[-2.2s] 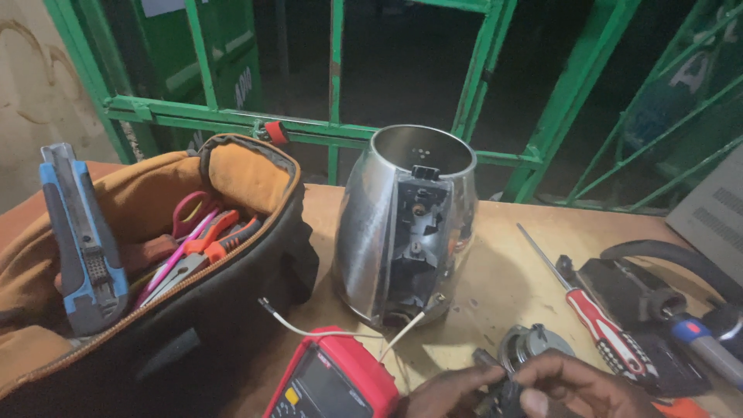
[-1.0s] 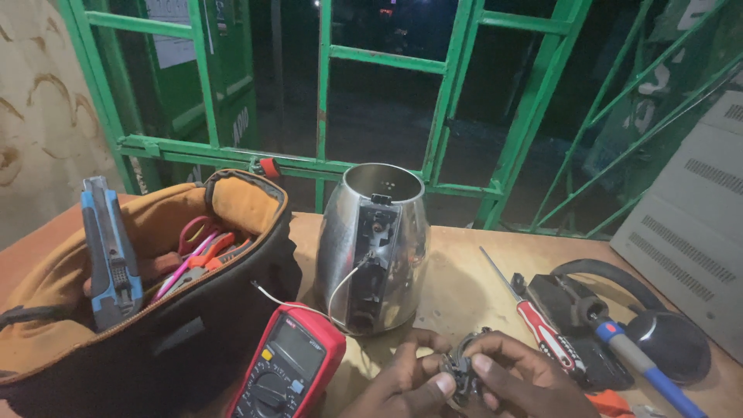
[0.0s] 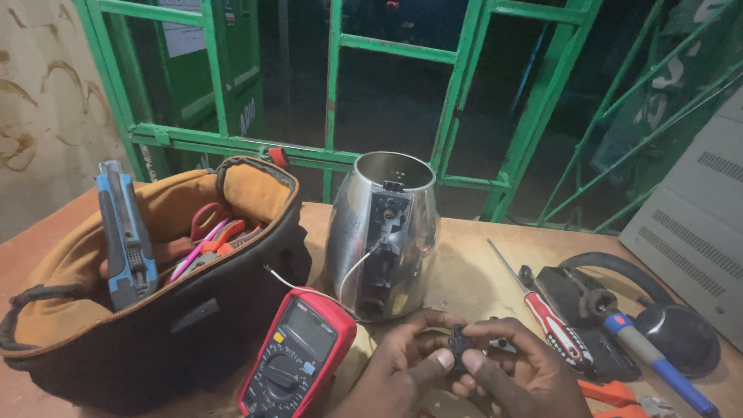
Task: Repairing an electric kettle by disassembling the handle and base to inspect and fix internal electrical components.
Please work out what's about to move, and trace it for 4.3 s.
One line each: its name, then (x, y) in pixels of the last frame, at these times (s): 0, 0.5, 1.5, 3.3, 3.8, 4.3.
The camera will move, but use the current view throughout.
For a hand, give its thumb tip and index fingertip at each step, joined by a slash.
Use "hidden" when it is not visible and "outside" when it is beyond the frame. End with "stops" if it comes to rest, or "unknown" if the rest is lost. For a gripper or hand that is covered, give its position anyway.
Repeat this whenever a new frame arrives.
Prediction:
left hand: (454, 354)/(463, 327) (461, 365)/(461, 330) (471, 374)/(463, 359) unknown

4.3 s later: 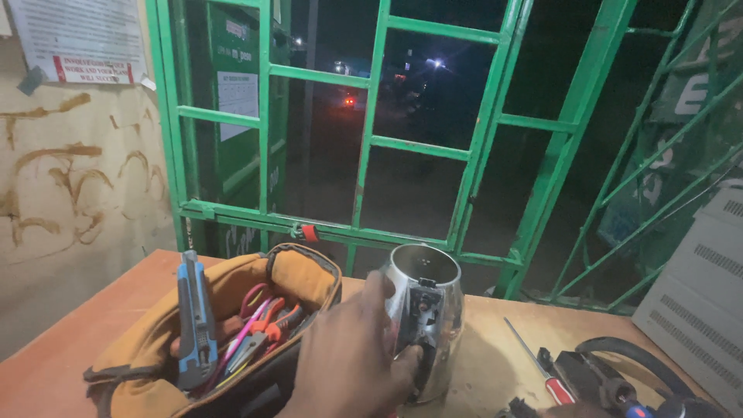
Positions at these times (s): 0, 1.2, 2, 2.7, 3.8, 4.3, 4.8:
stainless steel electric kettle: (420, 323) (402, 313) stops
small black kettle switch: hidden (435, 319) (442, 322) (442, 320) (455, 321) (452, 321) (459, 321)
left hand: (417, 353)/(392, 304) (402, 370)/(391, 371) (407, 368)/(391, 372) (409, 363)/(392, 372) (409, 365)/(396, 366) stops
right hand: (539, 402)/(551, 411) (430, 346)/(442, 321) (447, 355)/(442, 316) (451, 362)/(449, 314) (486, 373)/(466, 316) (477, 366)/(468, 317) (482, 371)/(463, 317)

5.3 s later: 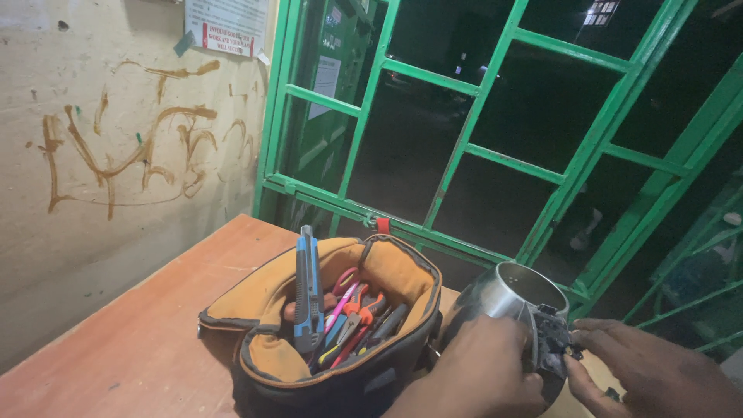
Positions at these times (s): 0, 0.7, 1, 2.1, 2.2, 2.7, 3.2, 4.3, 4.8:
stainless steel electric kettle: (509, 325) (510, 325) (508, 325) (509, 325) (509, 326) (512, 326) (516, 327) (527, 330) (528, 330)
small black kettle switch: (555, 339) (551, 337) (552, 337) (547, 340) (547, 340) (545, 338) (544, 338) (546, 327) (542, 327)
left hand: (533, 382)/(515, 370) (538, 383)/(522, 368) (539, 376)/(520, 367) (540, 378)/(519, 367) (539, 379)/(519, 369) (542, 372)/(521, 374) (533, 377)/(520, 374) (554, 329)/(533, 359) (548, 330)/(519, 355)
right hand: (564, 373)/(560, 339) (560, 377)/(552, 337) (565, 375)/(560, 338) (574, 407)/(549, 340) outside/(549, 338) (559, 366)/(544, 335) (559, 366)/(550, 354) (576, 339)/(551, 322) (654, 353)/(631, 350)

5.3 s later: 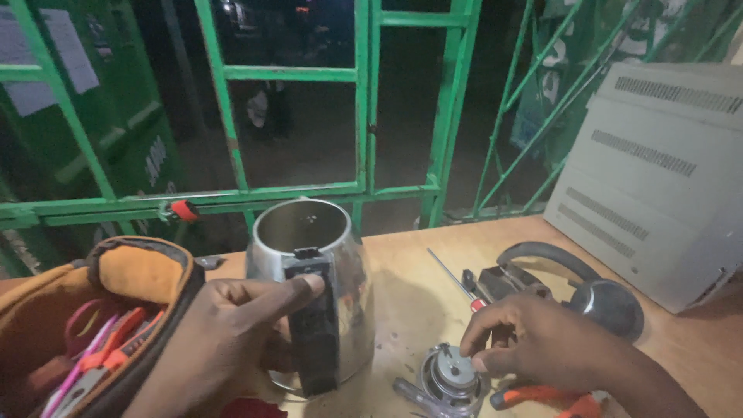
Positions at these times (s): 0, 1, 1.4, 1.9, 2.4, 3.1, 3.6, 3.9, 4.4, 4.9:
left hand: (316, 281)/(302, 331) (314, 278)/(322, 332) (316, 280)/(304, 338) (318, 280)/(321, 333) (318, 281)/(324, 331) (318, 280)/(322, 331) (318, 283)/(307, 338) (321, 281)/(323, 332) stops
right hand: (480, 359)/(467, 362) (474, 366)/(471, 368) (454, 346)/(437, 351) (462, 340)/(440, 347) (451, 342)/(442, 337) (451, 327)/(454, 324) (450, 331)/(451, 325) (451, 327)/(439, 342) (444, 337)/(437, 357) (443, 334)/(441, 336)

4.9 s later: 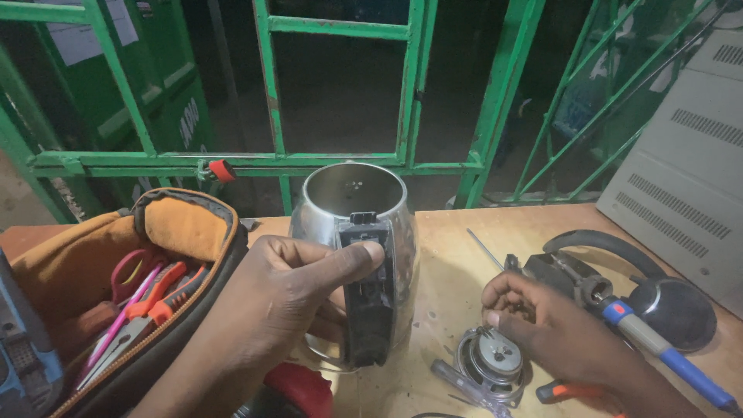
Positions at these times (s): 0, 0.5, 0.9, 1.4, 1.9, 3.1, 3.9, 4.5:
stainless steel electric kettle: (355, 265) (355, 266) (342, 267) (302, 269) (280, 281) (271, 281) (310, 269) (324, 261)
small black kettle switch: (365, 251) (366, 250) (368, 252) (346, 251) (323, 262) (315, 262) (350, 251) (359, 244)
left hand: (377, 248)/(379, 302) (378, 250)/(370, 304) (381, 242)/(344, 302) (364, 253)/(318, 311) (347, 261)/(265, 309) (338, 262)/(261, 322) (371, 247)/(331, 304) (373, 240)/(345, 296)
right hand: (486, 317)/(483, 318) (496, 309)/(505, 301) (496, 307)/(506, 290) (427, 314)/(433, 329) (452, 325)/(448, 291) (426, 303)/(401, 260) (386, 318)/(368, 291) (537, 314)/(559, 318)

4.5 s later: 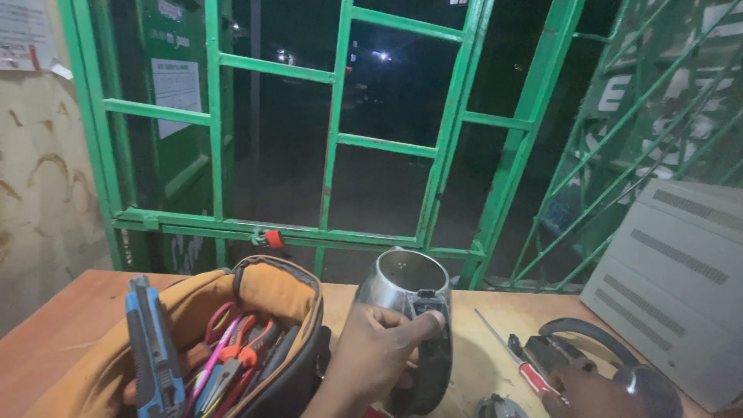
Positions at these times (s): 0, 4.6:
stars-and-stripes handled screwdriver: (529, 373) (586, 254)
right hand: (542, 392)/(561, 398) (660, 225)/(668, 213)

